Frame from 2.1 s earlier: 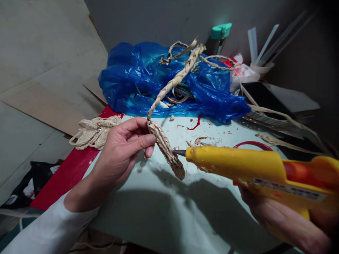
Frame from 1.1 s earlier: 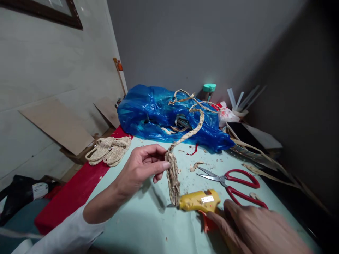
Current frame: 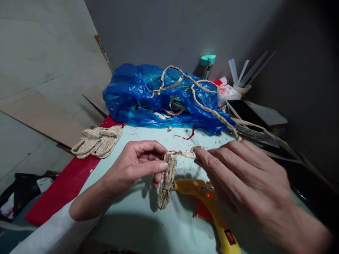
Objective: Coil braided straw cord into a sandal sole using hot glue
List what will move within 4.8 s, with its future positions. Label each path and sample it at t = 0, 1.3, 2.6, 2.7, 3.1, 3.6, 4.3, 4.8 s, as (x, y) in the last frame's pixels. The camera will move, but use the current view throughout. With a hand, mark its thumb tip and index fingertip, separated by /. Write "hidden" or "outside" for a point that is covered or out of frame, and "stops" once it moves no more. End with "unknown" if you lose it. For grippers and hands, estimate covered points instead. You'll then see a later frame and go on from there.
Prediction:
coiled braided straw sole with trailing cord: (167, 181) (173, 175) (187, 159) (188, 158) (186, 164) (184, 170) (185, 168) (187, 164)
left hand: (170, 165)/(167, 158) (172, 159)/(170, 155) (180, 155)/(173, 144) (173, 147)/(167, 139) (158, 141)/(146, 108) (156, 141)/(160, 147) (154, 143)/(161, 135) (171, 153)/(163, 167)
right hand: (208, 165)/(200, 155) (197, 188)/(183, 186) (192, 172)/(190, 170) (194, 169)/(192, 169) (194, 176)/(192, 176) (194, 183)/(187, 178) (194, 180)/(190, 173) (196, 175)/(194, 174)

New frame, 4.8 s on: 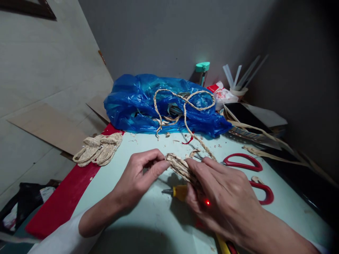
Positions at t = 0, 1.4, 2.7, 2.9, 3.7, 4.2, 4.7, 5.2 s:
coiled braided straw sole with trailing cord: (183, 169) (180, 172) (184, 173) (184, 172) (180, 186) (181, 183) (181, 184) (194, 161)
left hand: (167, 159)/(160, 173) (166, 164)/(157, 176) (161, 158)/(160, 160) (160, 165)/(169, 148) (179, 198)/(182, 180) (183, 196)/(183, 170) (182, 190)/(185, 175) (181, 166)/(182, 157)
right hand: (193, 181)/(190, 180) (192, 180)/(188, 179) (197, 185)/(192, 183) (196, 183)/(192, 182) (194, 200)/(192, 202) (193, 195)/(190, 196) (193, 194)/(189, 195) (198, 175)/(195, 157)

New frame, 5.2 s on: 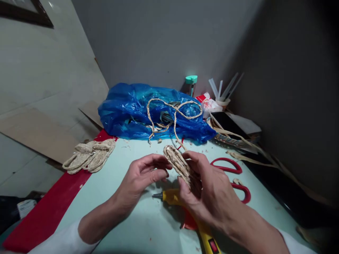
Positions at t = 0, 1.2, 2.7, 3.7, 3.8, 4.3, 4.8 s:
coiled braided straw sole with trailing cord: (180, 165) (175, 165) (173, 178) (173, 183) (171, 180) (172, 195) (172, 183)
left hand: (168, 170)/(170, 162) (153, 147)/(152, 158) (150, 154)/(153, 143) (161, 180)/(170, 173) (160, 181)/(169, 174) (160, 190)/(168, 183) (158, 183)/(166, 174)
right hand: (184, 178)/(181, 161) (188, 173)/(179, 157) (178, 187)/(175, 172) (175, 190)/(175, 175) (178, 185)/(175, 177) (189, 184)/(187, 192) (188, 176)/(183, 169)

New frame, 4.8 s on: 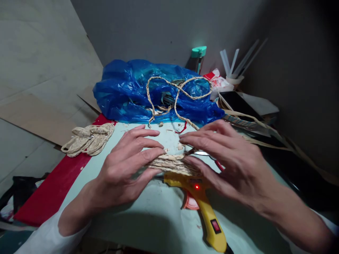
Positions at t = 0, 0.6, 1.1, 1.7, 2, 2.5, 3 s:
coiled braided straw sole with trailing cord: (174, 164) (171, 159) (170, 166) (166, 171) (165, 170) (149, 135) (172, 136)
left hand: (158, 165)/(167, 156) (164, 163)/(169, 152) (162, 164)/(166, 159) (161, 163)/(160, 164) (159, 163)/(160, 164) (144, 133)/(143, 135) (168, 133)/(167, 132)
right hand: (192, 157)/(186, 149) (190, 166)/(190, 162) (184, 174)/(188, 170) (198, 134)/(202, 133) (175, 125)/(183, 131) (213, 81)/(217, 78) (253, 114)/(251, 114)

